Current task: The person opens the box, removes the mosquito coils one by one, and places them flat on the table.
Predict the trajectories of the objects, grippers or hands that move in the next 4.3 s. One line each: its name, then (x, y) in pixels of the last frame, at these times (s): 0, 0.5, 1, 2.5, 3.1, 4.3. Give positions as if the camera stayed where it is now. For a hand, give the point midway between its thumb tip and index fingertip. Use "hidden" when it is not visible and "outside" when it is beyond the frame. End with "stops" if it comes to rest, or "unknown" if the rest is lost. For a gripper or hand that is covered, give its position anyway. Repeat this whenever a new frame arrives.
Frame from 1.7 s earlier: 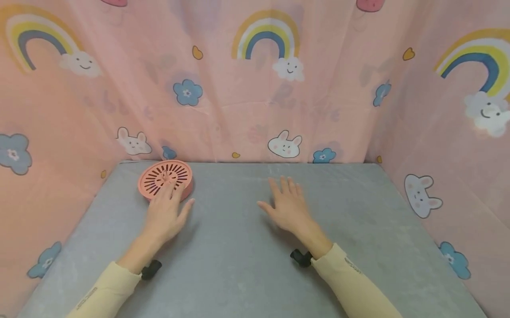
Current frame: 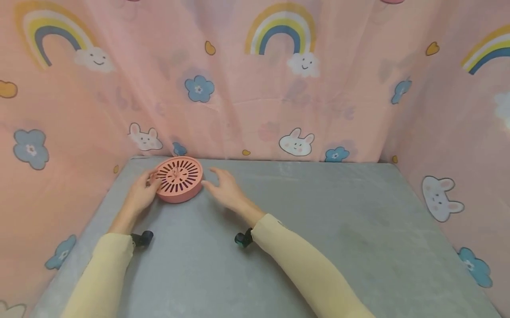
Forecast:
round pink box base: (179, 185) (179, 187) (181, 187) (241, 189) (268, 187) (276, 195)
pink slotted lid: (178, 176) (177, 176) (180, 176) (240, 180) (268, 176) (276, 188)
left hand: (167, 173) (168, 176) (169, 177) (230, 179) (258, 176) (267, 188)
right hand: (215, 174) (204, 175) (205, 177) (265, 181) (292, 179) (305, 183)

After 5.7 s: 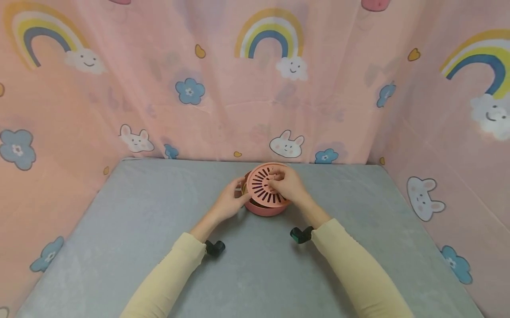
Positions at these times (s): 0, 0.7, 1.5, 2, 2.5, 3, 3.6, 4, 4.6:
pink slotted lid: (269, 185) (304, 177) (307, 180) stops
right hand: (275, 176) (309, 167) (315, 172) (314, 175) (317, 170) (294, 169) (272, 174) stops

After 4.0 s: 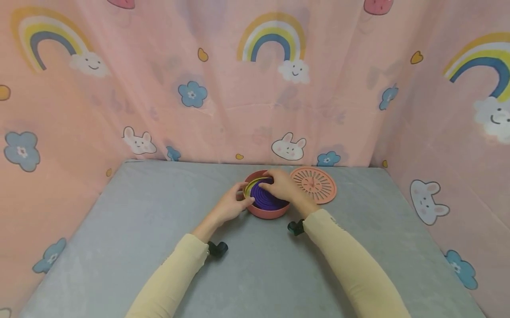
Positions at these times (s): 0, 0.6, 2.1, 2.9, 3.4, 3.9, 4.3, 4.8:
purple mosquito coil: (269, 194) (271, 192) (298, 188) (349, 191) (363, 198) (359, 203) stops
right hand: (269, 179) (272, 178) (313, 174) (367, 180) (380, 189) (376, 196) (381, 194) (364, 187)

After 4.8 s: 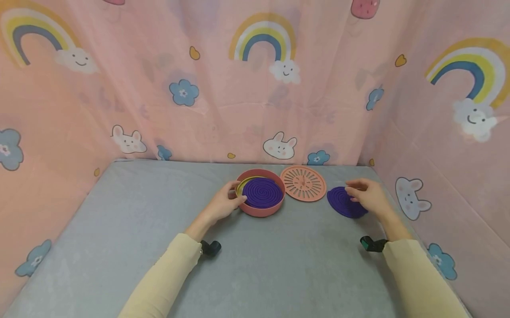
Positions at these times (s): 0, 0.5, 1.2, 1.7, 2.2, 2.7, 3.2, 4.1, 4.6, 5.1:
purple mosquito coil: (262, 193) (262, 193) (262, 193) (262, 193) (261, 193) (262, 192) (263, 191) (285, 186) (310, 199) (316, 215)
right hand: (352, 184) (321, 179) (280, 176) (266, 175) (261, 179) (262, 179) (270, 178) (300, 173) (325, 186) (329, 203)

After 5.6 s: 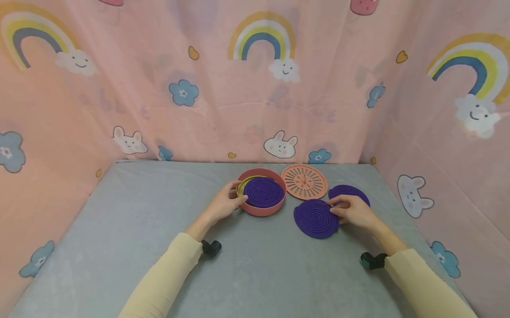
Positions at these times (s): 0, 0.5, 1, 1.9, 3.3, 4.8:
right hand: (335, 206) (336, 201) (318, 190) (283, 176) (261, 181) (279, 173)

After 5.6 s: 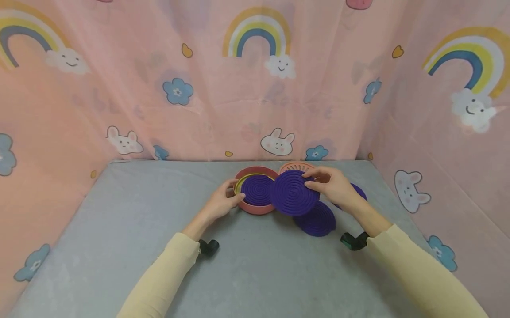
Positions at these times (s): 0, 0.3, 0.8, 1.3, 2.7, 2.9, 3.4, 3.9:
purple mosquito coil: (295, 193) (316, 198) (353, 210) (368, 228) (366, 234) stops
right hand: (311, 179) (333, 185) (371, 200) (384, 215) (340, 203) (325, 198) (300, 185) (286, 184)

